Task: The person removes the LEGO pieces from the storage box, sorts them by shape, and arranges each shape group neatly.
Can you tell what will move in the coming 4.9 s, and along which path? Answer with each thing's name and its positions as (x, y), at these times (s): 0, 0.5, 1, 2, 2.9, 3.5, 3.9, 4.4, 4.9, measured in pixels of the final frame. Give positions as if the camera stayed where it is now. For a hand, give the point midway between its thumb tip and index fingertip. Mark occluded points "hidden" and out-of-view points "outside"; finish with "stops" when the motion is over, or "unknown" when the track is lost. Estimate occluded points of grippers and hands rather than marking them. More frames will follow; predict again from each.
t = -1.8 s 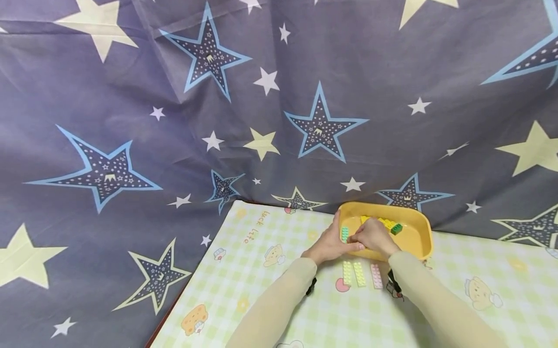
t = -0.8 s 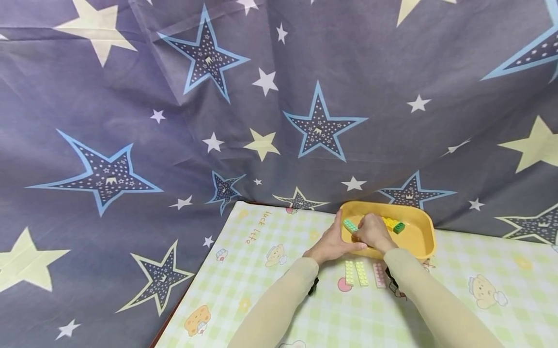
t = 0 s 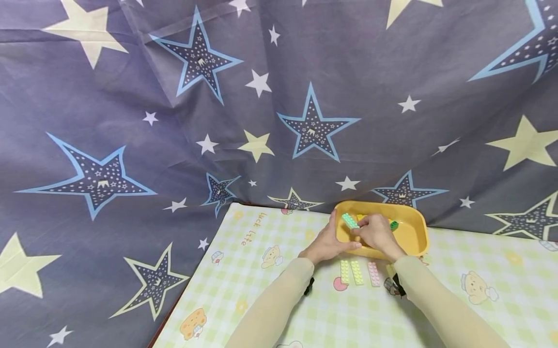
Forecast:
long mint green LEGO brick: (350, 222) (356, 224) (361, 228) (404, 247) (432, 270) (433, 280) stops
right hand: (346, 229) (352, 231) (358, 236) (400, 255) (427, 279) (427, 291) (427, 294) (421, 247) (389, 225)

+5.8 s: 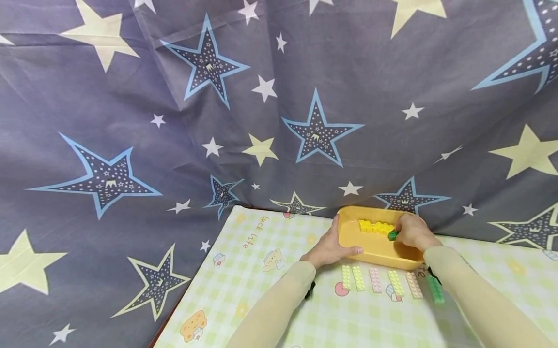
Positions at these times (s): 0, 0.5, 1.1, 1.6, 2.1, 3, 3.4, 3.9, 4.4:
small dark green LEGO brick: (393, 235) (388, 238) (387, 238) (389, 242) (389, 252) (367, 287) (355, 298) (349, 299) (349, 301)
right hand: (390, 238) (383, 241) (382, 244) (385, 248) (384, 259) (363, 295) (352, 305) (344, 308) (347, 293)

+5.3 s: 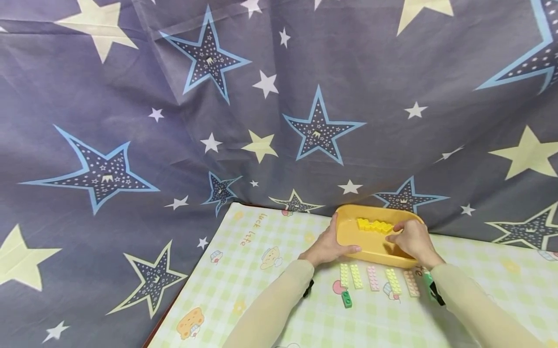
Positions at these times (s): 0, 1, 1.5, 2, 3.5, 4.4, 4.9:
small yellow LEGO brick: (386, 228) (383, 232) (382, 233) (380, 233) (375, 256) (367, 288) (365, 295)
right hand: (382, 236) (379, 233) (378, 235) (374, 235) (370, 262) (363, 294) (361, 301)

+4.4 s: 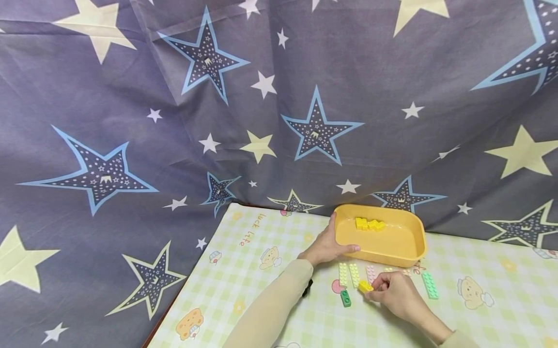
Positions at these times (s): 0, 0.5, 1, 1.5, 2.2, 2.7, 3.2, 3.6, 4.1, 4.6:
right hand: (361, 293) (360, 300) (359, 302) (359, 302) (371, 252) (374, 228) (375, 225) (375, 225) (373, 229) (371, 230)

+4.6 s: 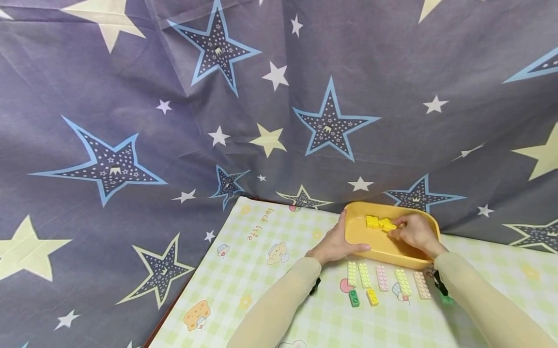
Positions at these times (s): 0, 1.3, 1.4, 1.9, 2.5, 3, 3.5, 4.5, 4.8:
small yellow LEGO brick: (389, 227) (387, 233) (387, 234) (386, 238) (387, 246) (388, 258) (388, 270) (390, 298) (390, 300)
right hand: (382, 230) (379, 237) (379, 238) (379, 242) (380, 251) (380, 263) (379, 276) (382, 303) (382, 306)

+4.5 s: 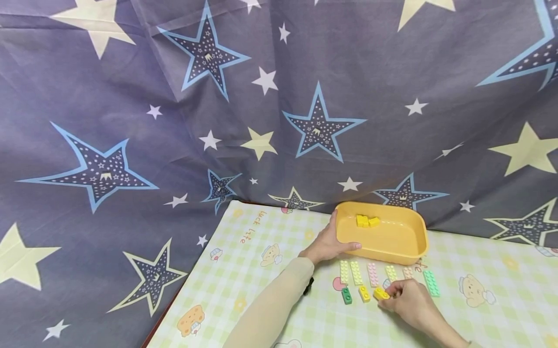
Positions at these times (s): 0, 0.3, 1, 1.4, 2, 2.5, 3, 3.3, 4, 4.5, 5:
right hand: (373, 300) (373, 302) (375, 304) (375, 298) (383, 254) (376, 227) (370, 220) (368, 221) (367, 224) (369, 225) (372, 226)

